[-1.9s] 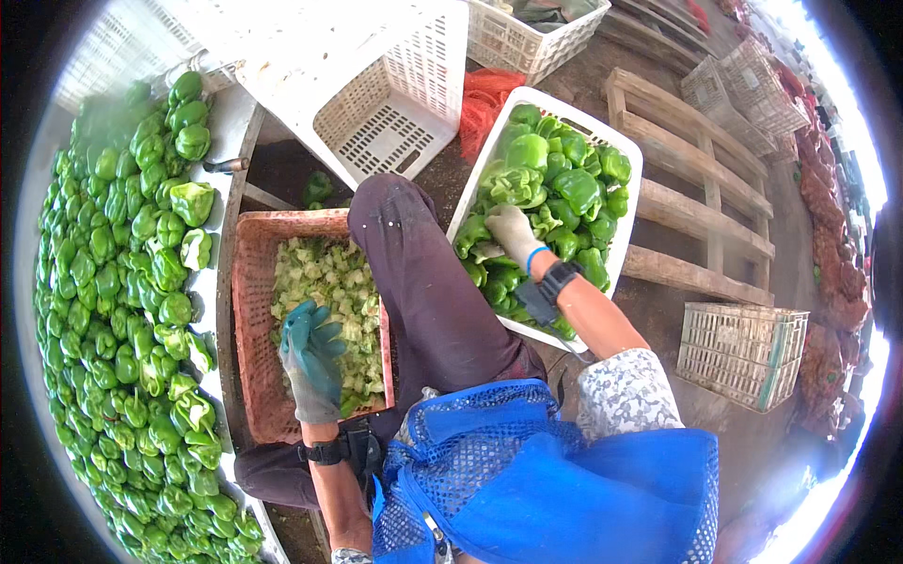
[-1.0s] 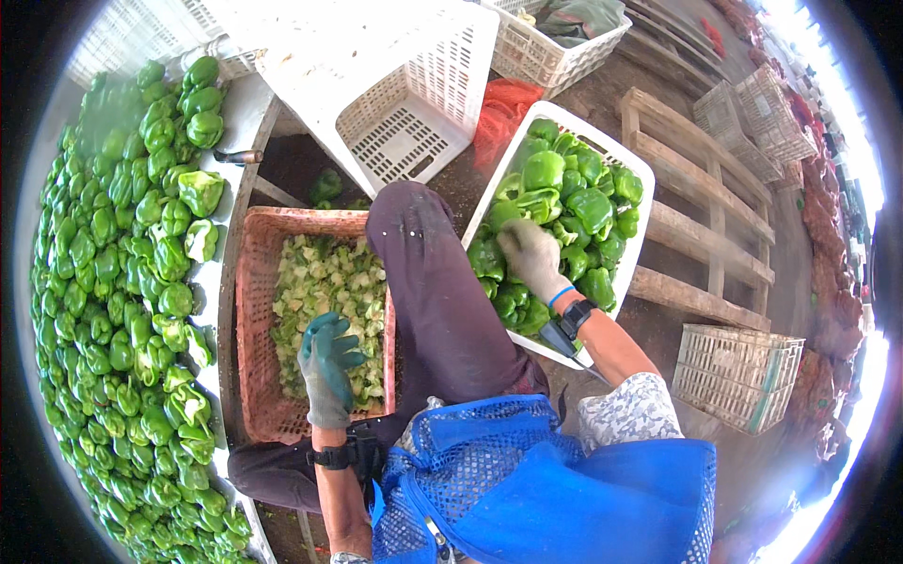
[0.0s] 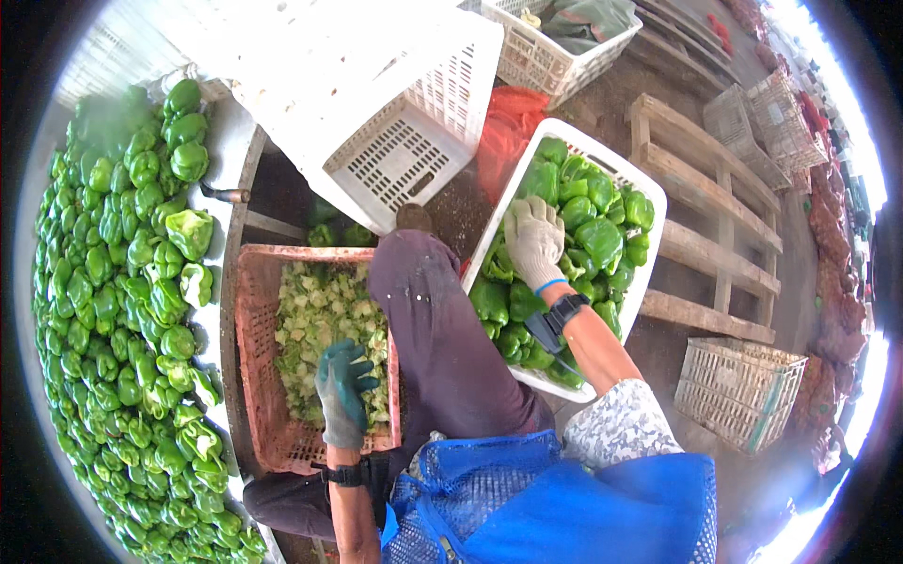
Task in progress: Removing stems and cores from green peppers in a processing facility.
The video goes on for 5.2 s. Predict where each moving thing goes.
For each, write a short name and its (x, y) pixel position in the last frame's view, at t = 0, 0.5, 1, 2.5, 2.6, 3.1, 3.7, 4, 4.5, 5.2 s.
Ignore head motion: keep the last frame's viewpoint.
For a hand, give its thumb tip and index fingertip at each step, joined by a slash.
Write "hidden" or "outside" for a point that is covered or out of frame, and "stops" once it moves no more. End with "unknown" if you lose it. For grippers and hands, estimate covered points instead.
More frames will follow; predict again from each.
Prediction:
narrow green pepper piece: (206, 388) (206, 388) (206, 388) (206, 388) (206, 388) (206, 388) (210, 370) (242, 395) (267, 450) (306, 435)
left hand: (343, 354)/(352, 343) (338, 347)/(350, 336) (334, 346)/(346, 335) (358, 328)/(368, 319) (359, 327)/(369, 319) (307, 378)/(312, 364) (222, 370)/(205, 374) (252, 402)/(227, 383) (246, 447)/(239, 411) (285, 436)/(293, 403)
right hand: (510, 214)/(519, 201) (514, 206)/(525, 189) (483, 272)/(496, 240) (594, 185)/(606, 170) (593, 185)/(605, 170) (515, 201)/(521, 176) (284, 266)/(264, 261) (226, 362)/(237, 362) (267, 432)/(265, 422) (315, 428)/(321, 408)

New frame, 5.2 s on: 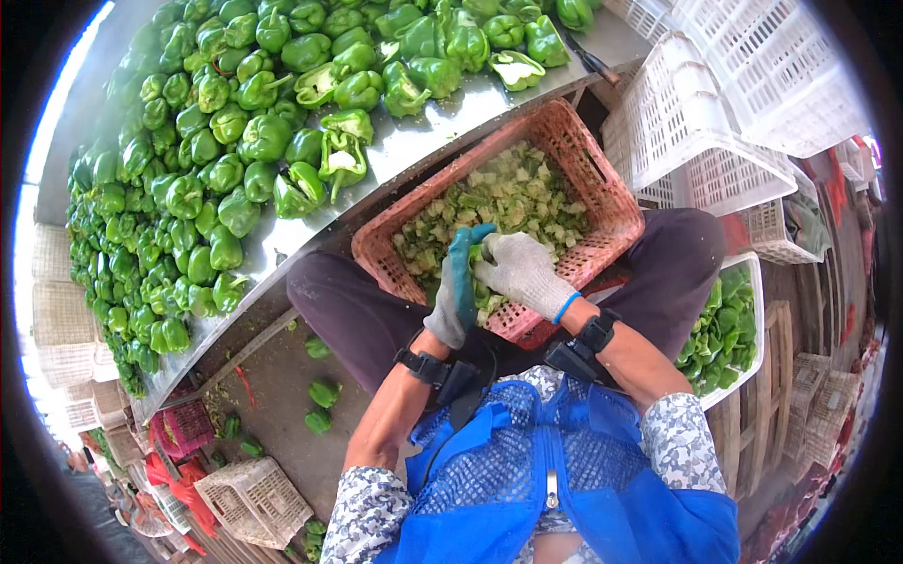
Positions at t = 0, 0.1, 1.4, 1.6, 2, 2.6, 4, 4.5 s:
narrow green pepper piece: (478, 258) (484, 258) (479, 244) (481, 239) (486, 244) (475, 246) (502, 229) (757, 299)
left hand: (466, 238)/(490, 225) (480, 236)/(498, 228) (470, 215)/(499, 208) (482, 219)/(497, 206) (478, 213)/(500, 203) (454, 205)/(487, 205) (482, 205)/(508, 191) (475, 198)/(503, 194)
right hand: (478, 262)/(494, 253) (478, 260)/(487, 256) (488, 252)/(493, 238) (476, 250)/(479, 247) (487, 236)/(487, 242) (530, 224)/(538, 215) (527, 222)/(515, 230) (762, 307)/(771, 302)

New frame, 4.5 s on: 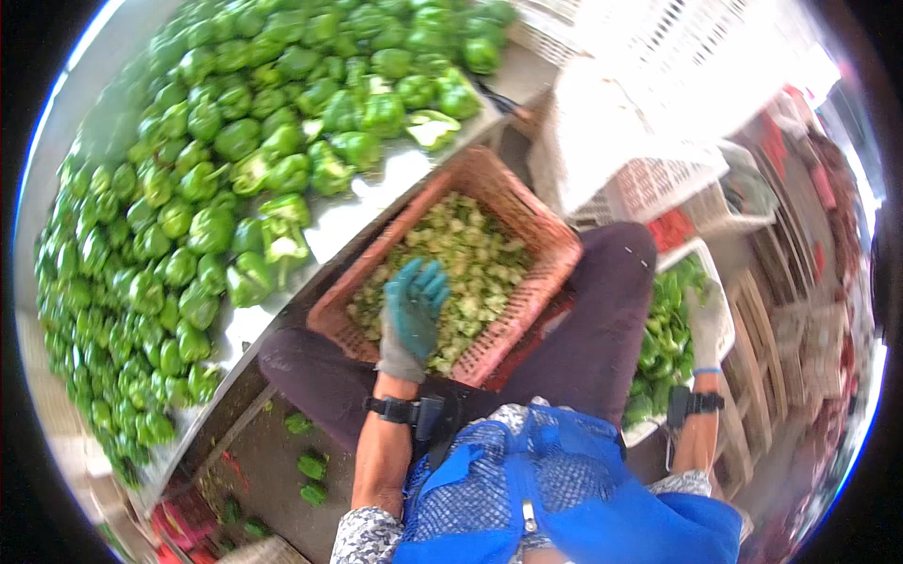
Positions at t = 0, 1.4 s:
green pepper half with pale core: (432, 130) (398, 291)
left hand: (394, 271)/(421, 258) (393, 273)/(403, 251)
right hand: (702, 281)/(711, 274) (410, 314)/(413, 283)

